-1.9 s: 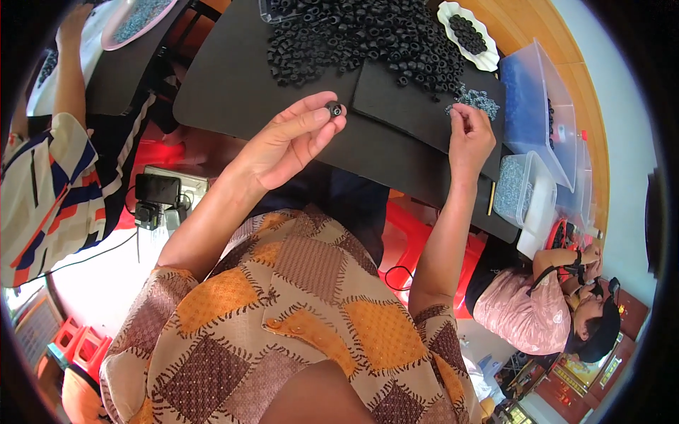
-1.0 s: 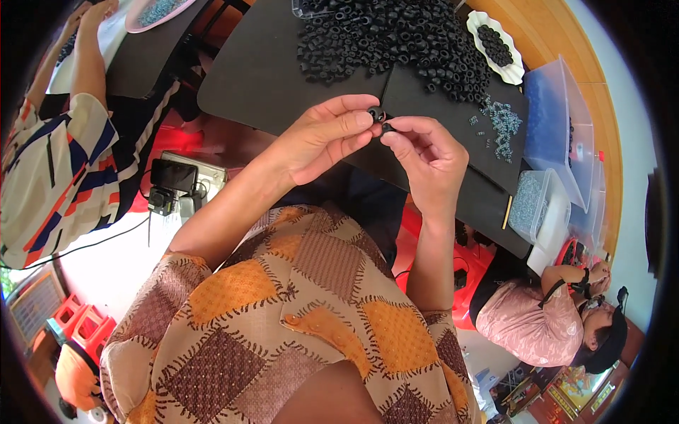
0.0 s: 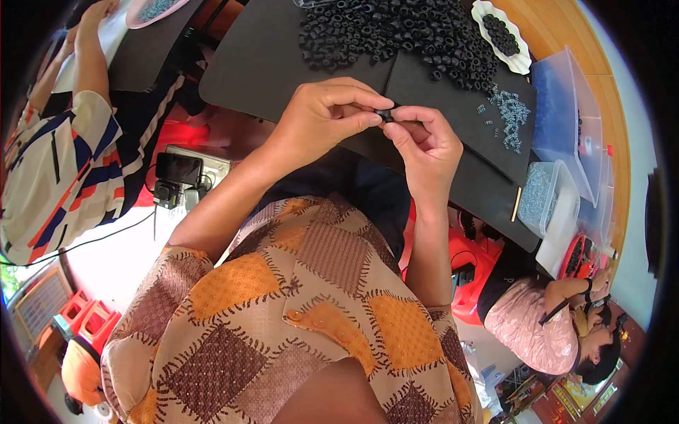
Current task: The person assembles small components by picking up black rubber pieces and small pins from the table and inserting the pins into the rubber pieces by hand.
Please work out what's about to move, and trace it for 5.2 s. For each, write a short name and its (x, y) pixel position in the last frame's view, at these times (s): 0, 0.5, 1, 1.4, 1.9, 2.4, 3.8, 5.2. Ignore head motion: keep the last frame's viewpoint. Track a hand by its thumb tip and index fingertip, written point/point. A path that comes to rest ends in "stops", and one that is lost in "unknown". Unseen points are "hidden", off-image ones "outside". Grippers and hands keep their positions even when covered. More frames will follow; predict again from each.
right hand: (388, 125)/(395, 116) (377, 122)/(386, 110) (384, 118)/(392, 106) (385, 119)/(392, 109) (380, 118)/(387, 110) (384, 119)/(387, 113) (380, 122)/(387, 118) (421, 103)/(427, 128)

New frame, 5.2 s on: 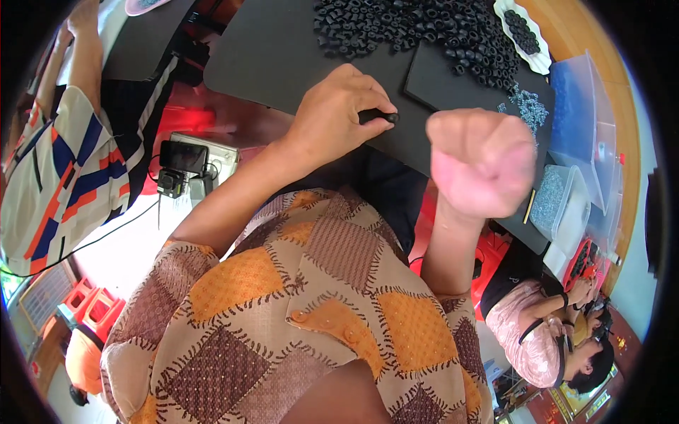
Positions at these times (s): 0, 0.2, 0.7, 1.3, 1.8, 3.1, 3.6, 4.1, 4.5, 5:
left hand: (383, 124)/(386, 112) (383, 122)/(388, 111) (406, 117)/(409, 117) (370, 117)/(379, 114) (375, 116)/(383, 112) (370, 110)/(376, 107) (438, 54)/(438, 48) (487, 39)/(500, 36) (489, 34)/(502, 29) (422, 67)/(433, 58)
right hand: (437, 108)/(441, 136) (400, 107)/(424, 137) (401, 129)/(415, 102) (559, 150)/(575, 143) (364, 166)/(365, 161) (498, 88)/(522, 81) (512, 109)/(530, 93) (510, 110)/(526, 98) (514, 109)/(527, 97) (524, 104)/(534, 93)

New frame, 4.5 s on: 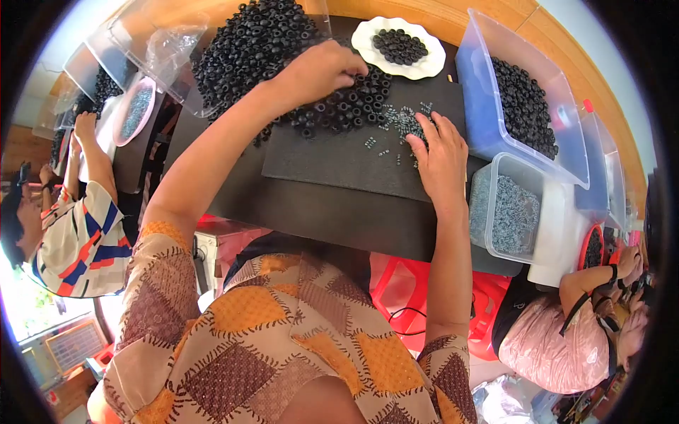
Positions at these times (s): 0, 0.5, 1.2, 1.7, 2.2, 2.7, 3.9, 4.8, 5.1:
black round rubber piece: hidden hidden (278, 179) (280, 189) (265, 175) (252, 163) (253, 172) (272, 180) (274, 185)
left hand: (347, 80)/(357, 67) (273, 153)/(278, 142) (280, 188)/(283, 176) (282, 197)/(285, 185) (263, 184)/(270, 170) (248, 169)/(254, 153) (249, 179)/(253, 162) (271, 189)/(273, 169) (274, 192)/(269, 165)
right hand: (410, 138)/(422, 117) (420, 127)/(429, 108) (357, 90)/(364, 69) (275, 127)/(273, 121) (269, 141)/(263, 134) (300, 140)/(297, 136) (384, 148)/(393, 140) (282, 183)/(282, 177) (276, 186)/(271, 180)

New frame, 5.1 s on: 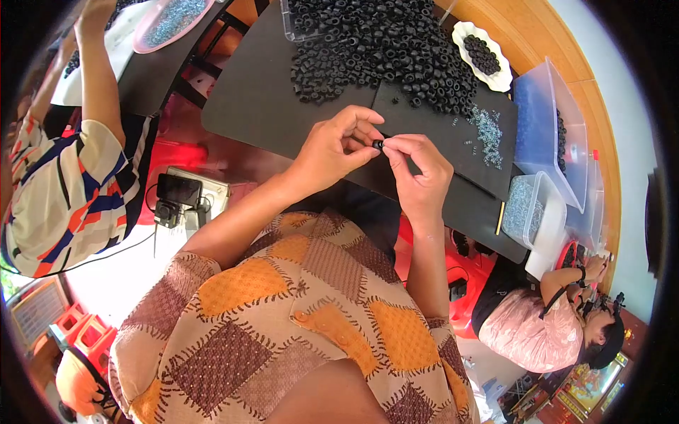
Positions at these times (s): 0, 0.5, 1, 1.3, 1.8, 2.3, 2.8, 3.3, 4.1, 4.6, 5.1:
black round rubber piece: (378, 144) (371, 143) (357, 127) (353, 126) (353, 122) (363, 130) (367, 141) (362, 142) (352, 142) (349, 145) (348, 147)
small metal spring pin: (382, 144) (373, 143) (359, 126) (355, 125) (355, 122) hidden hidden hidden hidden hidden hidden
small black plug: (395, 101) (395, 101) (395, 101) (395, 101) (396, 99) (385, 139) (374, 143) hidden hidden hidden hidden
left hand: (374, 151)/(378, 122) (370, 149)/(372, 125) (352, 135)/(359, 123) (351, 135)/(359, 121) (349, 130)/(355, 115) (357, 136)/(364, 120) (360, 147)/(368, 131) (357, 146)/(365, 130) (347, 149)/(357, 135) (344, 149)/(347, 133) (347, 153)/(350, 136)
right hand: (389, 147)/(391, 140) (381, 148)/(382, 141) (414, 124)/(416, 111) (417, 110)/(420, 98) (396, 103)/(401, 96) (381, 145)/(388, 136) (373, 151)/(380, 146) (367, 153)/(373, 147) (350, 152)/(362, 140) (356, 151)/(355, 139) (356, 151)/(358, 144)

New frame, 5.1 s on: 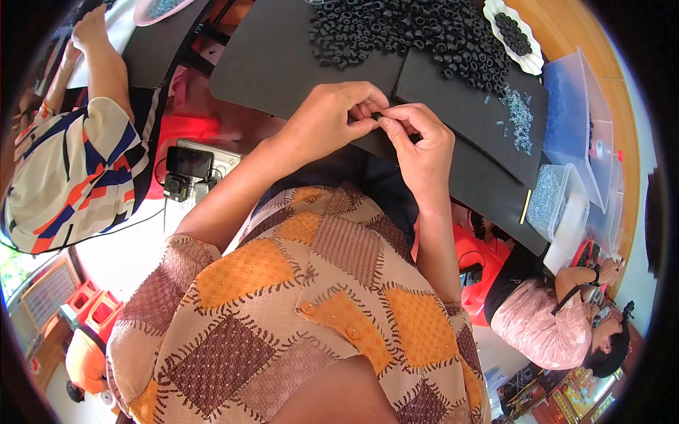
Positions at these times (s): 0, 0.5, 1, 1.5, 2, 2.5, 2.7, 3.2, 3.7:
black round rubber piece: (377, 117) (381, 119) (383, 118) (386, 118) (406, 133) (599, 125) hidden hidden hidden
left hand: (375, 123)/(379, 105) (376, 127)/(377, 115) (371, 127)/(374, 114) (379, 125)/(378, 115) (393, 127)/(399, 135) (387, 124)/(398, 125) (386, 120)/(395, 123) (391, 123)/(391, 141) (394, 126)/(397, 139)
right hand: (386, 120)/(388, 113) (419, 103)/(413, 132) (403, 109)/(405, 143) (469, 111)/(463, 127) (390, 137)/(399, 118) (580, 125)/(598, 121) (593, 138)/(613, 136) (495, 124)/(504, 123) (489, 115)/(494, 111)

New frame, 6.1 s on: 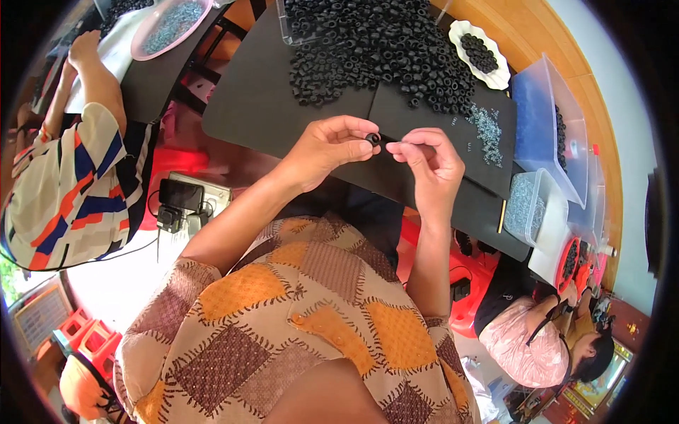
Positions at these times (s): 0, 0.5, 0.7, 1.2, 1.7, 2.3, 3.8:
black round rubber piece: (372, 139) (364, 137) (351, 135) (342, 130) (346, 134) (359, 152) (347, 144)
small metal spring pin: (387, 145) (367, 137) (354, 135) (344, 128) (350, 134) hidden hidden
left hand: (365, 146)/(373, 131) (359, 145)/(365, 131) (347, 140)/(353, 127) (336, 135)/(342, 122) (341, 140)/(348, 120) (354, 160)/(362, 144) (346, 151)/(347, 141)
right hand: (402, 144)/(405, 140) (369, 143)/(374, 138) (363, 141)/(366, 128) (365, 87)/(369, 77) (368, 149)/(369, 141) (364, 161)/(371, 154) (356, 146)/(358, 143)

